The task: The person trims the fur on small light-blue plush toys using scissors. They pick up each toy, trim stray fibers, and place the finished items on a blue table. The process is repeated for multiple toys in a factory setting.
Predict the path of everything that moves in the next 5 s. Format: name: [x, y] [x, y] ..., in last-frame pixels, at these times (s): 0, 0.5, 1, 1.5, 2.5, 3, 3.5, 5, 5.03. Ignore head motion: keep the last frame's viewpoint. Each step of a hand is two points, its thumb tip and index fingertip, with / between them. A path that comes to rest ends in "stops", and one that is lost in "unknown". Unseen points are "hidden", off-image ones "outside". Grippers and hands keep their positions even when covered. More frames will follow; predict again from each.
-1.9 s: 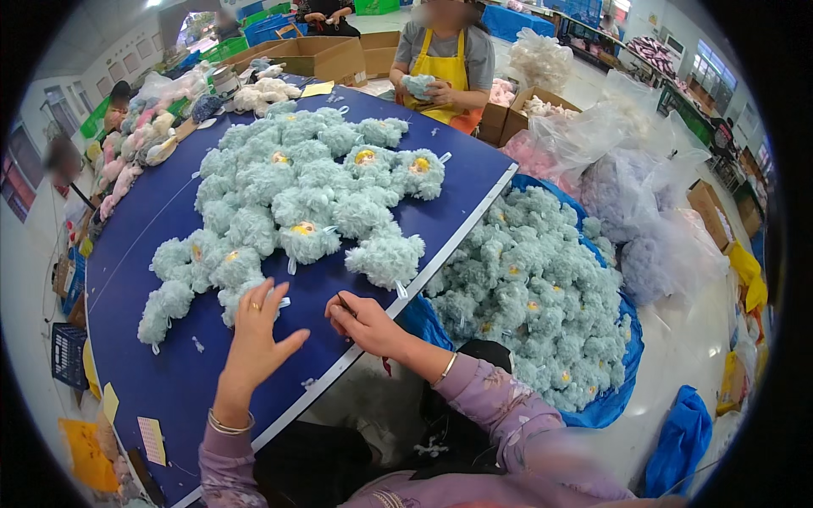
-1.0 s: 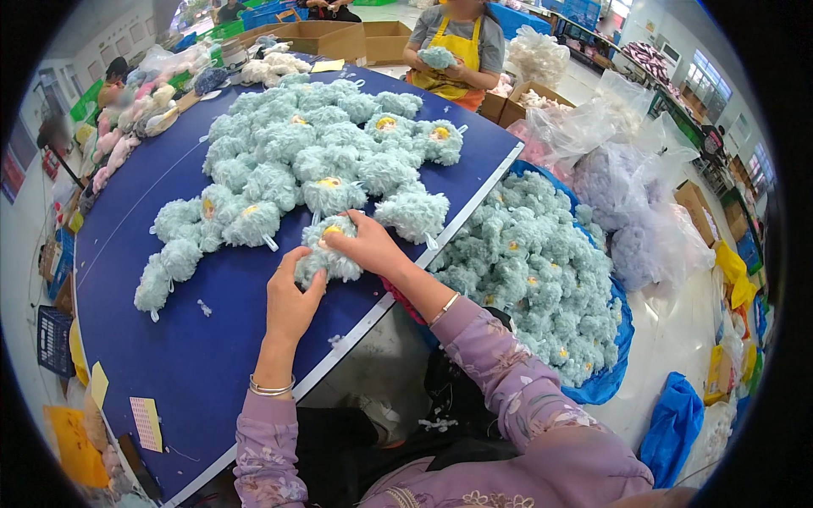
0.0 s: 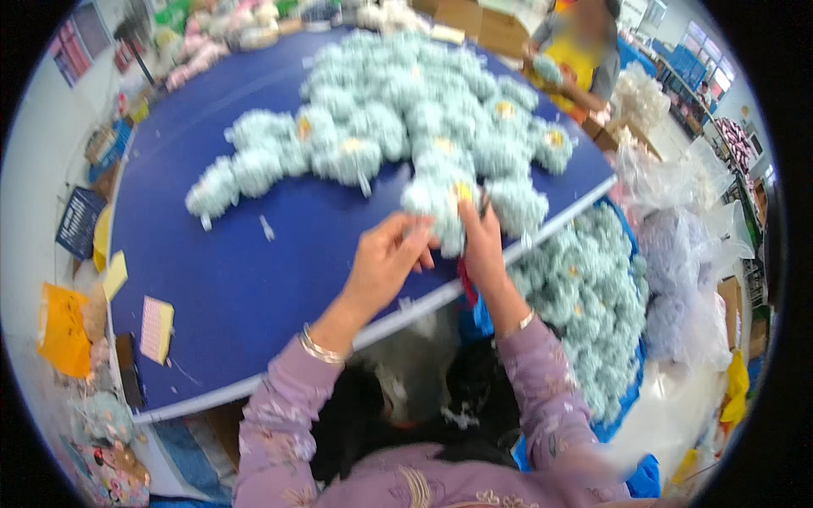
small dark thread snips with red cord: [484, 203] [462, 225] hidden hidden [448, 214] [448, 215] [469, 219] hidden hidden
light-blue plush doll: [440, 207] [404, 197] [437, 205] [425, 207] [425, 210] [423, 207] [424, 213] [446, 212] [446, 212]
left hand: [419, 232]/[430, 224] [399, 218]/[389, 212] [414, 240]/[413, 226] [394, 235]/[389, 232] [398, 239]/[400, 226] [401, 239]/[398, 224] [416, 246]/[414, 235] [410, 232]/[413, 213] [410, 233]/[413, 213]
right hand: [462, 202]/[456, 186] [428, 229]/[443, 200] [433, 229]/[441, 216] [420, 231]/[425, 221] [426, 214]/[419, 216] [431, 214]/[426, 215] [444, 216]/[435, 215] [436, 242]/[435, 241] [436, 242]/[434, 241]

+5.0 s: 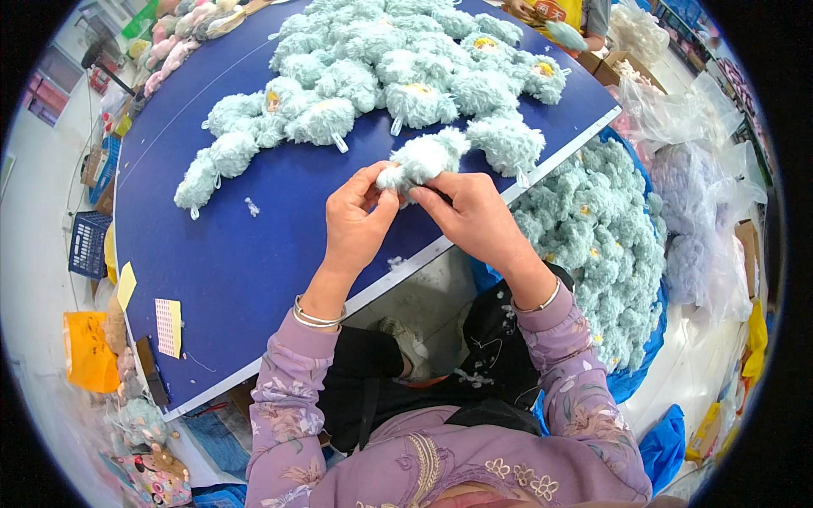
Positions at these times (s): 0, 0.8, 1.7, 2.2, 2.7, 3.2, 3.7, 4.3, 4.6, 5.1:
small dark thread snips with red cord: hidden hidden [426, 188] [436, 184] [453, 174] [456, 157] [502, 157] [472, 183] stops
light-blue plush doll: [424, 160] [430, 160] [402, 160] [422, 165] [418, 169] [412, 182] [528, 87] [575, 14] [581, 18] [551, 6]
left hand: [394, 187]/[395, 166] [400, 197]/[405, 178] [382, 176]/[388, 164] [406, 191]/[407, 173] [411, 192]/[409, 180] [401, 188]/[404, 178] [393, 109]/[399, 104] [510, 4]/[506, 5] [515, 8]/[511, 11] outside/[504, 4]
right hand: [419, 194]/[420, 192] [419, 201]/[424, 201] [404, 194]/[417, 196] [428, 195]/[427, 170] [432, 186]/[435, 177] [431, 171]/[429, 176] [493, 149]/[462, 165] [459, 179]/[449, 202] [453, 181]/[446, 202] [451, 185]/[444, 202]

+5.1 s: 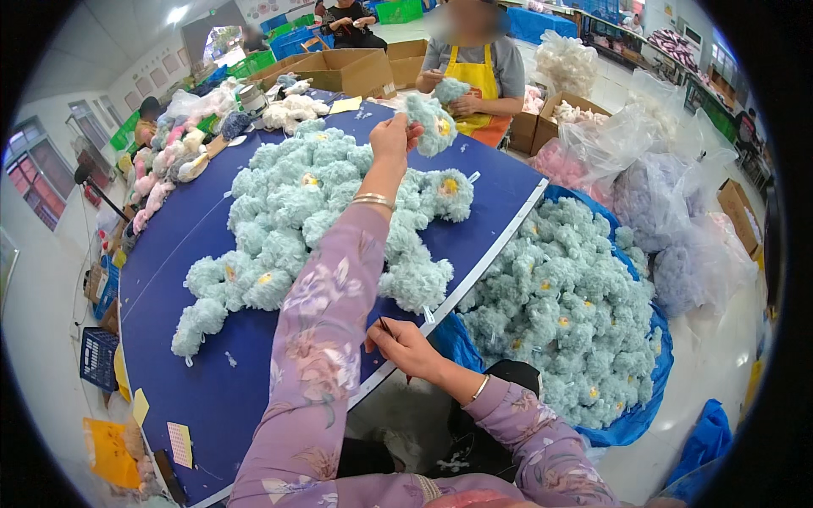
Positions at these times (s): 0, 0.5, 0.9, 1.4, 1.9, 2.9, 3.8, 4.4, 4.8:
small dark thread snips with red cord: [386, 328] [385, 330] [485, 251] [397, 302] [381, 333] [407, 303] [420, 296] [409, 313] [398, 325]
light-blue plush doll: [429, 124] [395, 158] [395, 158] [395, 158] [395, 158] hidden hidden hidden hidden
light-blue plush doll: [417, 282] [417, 282] [417, 282] [368, 302] [339, 312] [359, 319] [366, 317] [353, 313] [363, 306]
left hand: [401, 120]/[403, 124] [344, 190]/[349, 184] [342, 305]/[347, 297] [359, 324]/[335, 290] [334, 324]/[338, 304] [355, 341]/[344, 311] [337, 322]/[342, 314] [338, 325]/[330, 304] [348, 329]/[347, 312]
right hand: [370, 333]/[371, 345] [370, 332]/[372, 347] [458, 250]/[463, 247] [373, 320]/[393, 293] [363, 341]/[367, 330] [386, 307]/[386, 305] [397, 301]/[384, 300] [382, 322]/[376, 310] [375, 333]/[371, 323]

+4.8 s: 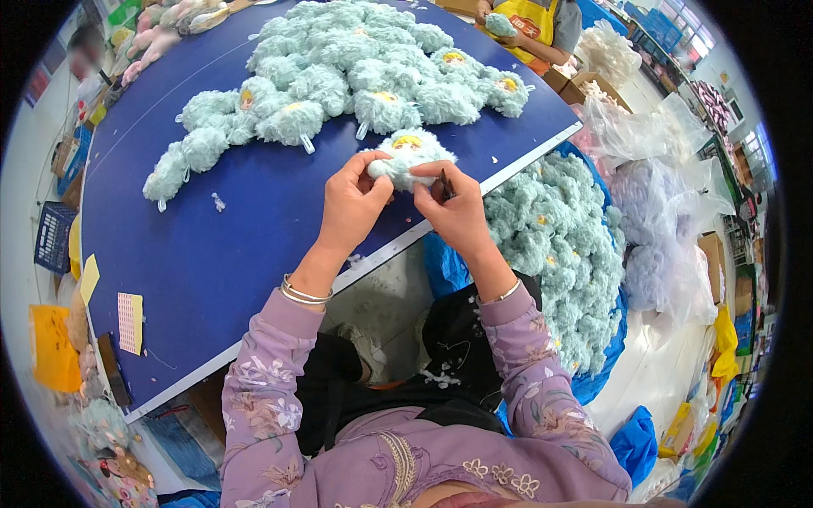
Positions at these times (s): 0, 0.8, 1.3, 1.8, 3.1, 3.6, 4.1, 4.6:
small dark thread snips with red cord: [446, 185] [584, 167] [408, 166] [437, 151] [431, 170] [451, 161] [447, 169] [440, 173]
light-blue plush doll: [410, 157] [570, 85] hidden hidden hidden hidden hidden hidden
light-blue plush doll: [385, 109] [385, 109] [382, 108] [383, 107] [382, 160] [391, 157] [384, 162] [390, 164]
left hand: [386, 179]/[388, 160] [337, 139]/[326, 117] [380, 130]/[381, 95] [371, 130]/[358, 109] [360, 153]/[359, 155] [360, 153]/[363, 150] [384, 171]/[380, 153] [375, 170]/[380, 165]
right hand: [417, 189]/[416, 176] [556, 140]/[557, 135] [401, 163]/[401, 169] [428, 144]/[418, 154] [412, 172]/[414, 164] [425, 157]/[422, 157] [420, 166]/[412, 166] [415, 172]/[403, 169]

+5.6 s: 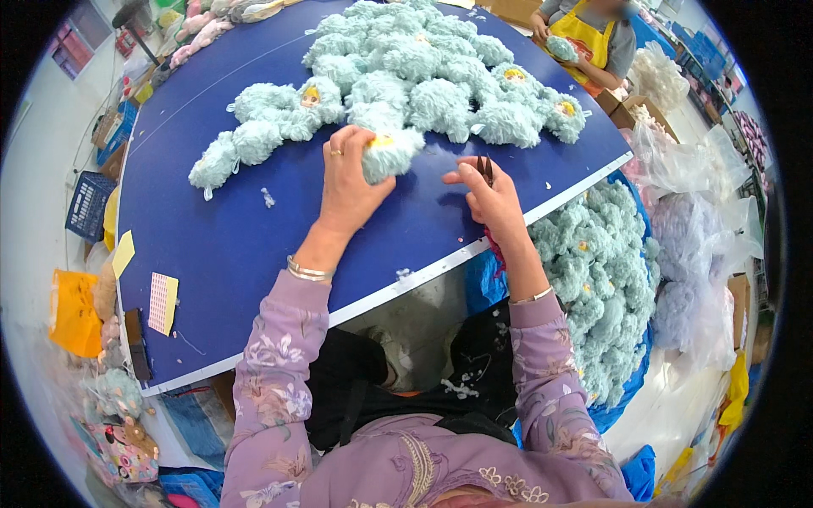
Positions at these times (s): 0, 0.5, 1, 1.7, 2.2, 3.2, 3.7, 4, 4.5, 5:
small dark thread snips with red cord: [485, 171] [507, 171] [500, 163] [468, 201] [485, 183] [506, 207] [485, 204] [481, 206] [480, 201] [479, 196]
light-blue plush doll: [389, 152] [452, 178] [454, 191] [428, 169] [430, 180] hidden hidden hidden hidden hidden
light-blue plush doll: [215, 164] [215, 164] [215, 164] [215, 164] [215, 164] [215, 164] [215, 164] [202, 163] [312, 192] [413, 194]
light-blue plush doll: [255, 140] [255, 140] [255, 140] [255, 140] [255, 140] [255, 140] [394, 182] [447, 147] stops
light-blue plush doll: [260, 103] [260, 103] [260, 103] [260, 103] [260, 103] [279, 103] [346, 119] [354, 125] stops
light-blue plush doll: [316, 102] [316, 102] [316, 102] [316, 102] [316, 102] [316, 102] [398, 112] [408, 106] stops
left hand: [386, 175]/[372, 136] [389, 171]/[378, 143] [431, 212]/[431, 177] [429, 205]/[424, 180] [417, 198]/[426, 189] [288, 86]/[280, 79] [373, 122]/[342, 99] [235, 126]/[212, 114] [318, 204]/[297, 171] [398, 207]/[382, 161]
right hand: [468, 166]/[459, 166] [492, 178]/[466, 175] [487, 157]/[464, 170] [442, 203]/[449, 186] [461, 191]/[450, 189] [487, 194]/[484, 199] [465, 196]/[472, 200] [464, 196]/[470, 198] [417, 241]/[414, 235] [465, 193]/[464, 180]

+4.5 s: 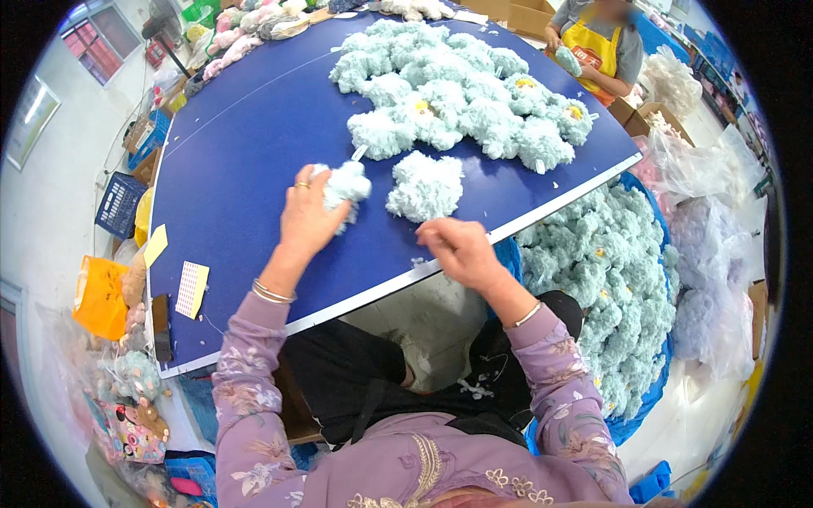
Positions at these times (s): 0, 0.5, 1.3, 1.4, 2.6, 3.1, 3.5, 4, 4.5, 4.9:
small dark thread snips with red cord: [490, 199] [489, 195] [465, 210] [465, 211] [501, 195] [628, 195] [513, 172] [525, 175] [510, 177] hidden
light-blue plush doll: [338, 190] [429, 190] [464, 189] [465, 189] [446, 198] [699, 140] hidden hidden hidden hidden
light-blue plush doll: [426, 187] [426, 187] [426, 187] [426, 187] [426, 187] [426, 187] [474, 166] [453, 178] [464, 189] [614, 140]
left hand: [344, 203]/[325, 173] [414, 204]/[401, 163] [434, 217]/[430, 203] [435, 215]/[429, 202] [427, 203]/[432, 197] [413, 166]/[406, 148] [455, 190]/[449, 158] [451, 194]/[468, 198] [466, 227]/[478, 222] [423, 151]/[426, 135]
right hand: [431, 234]/[429, 229] [476, 192]/[475, 180] [448, 206]/[460, 203] [449, 207]/[460, 204] [478, 195]/[465, 192] [651, 179]/[630, 162] [489, 172]/[503, 162] [504, 171]/[497, 160] [484, 178]/[478, 177] [617, 161]/[565, 135]

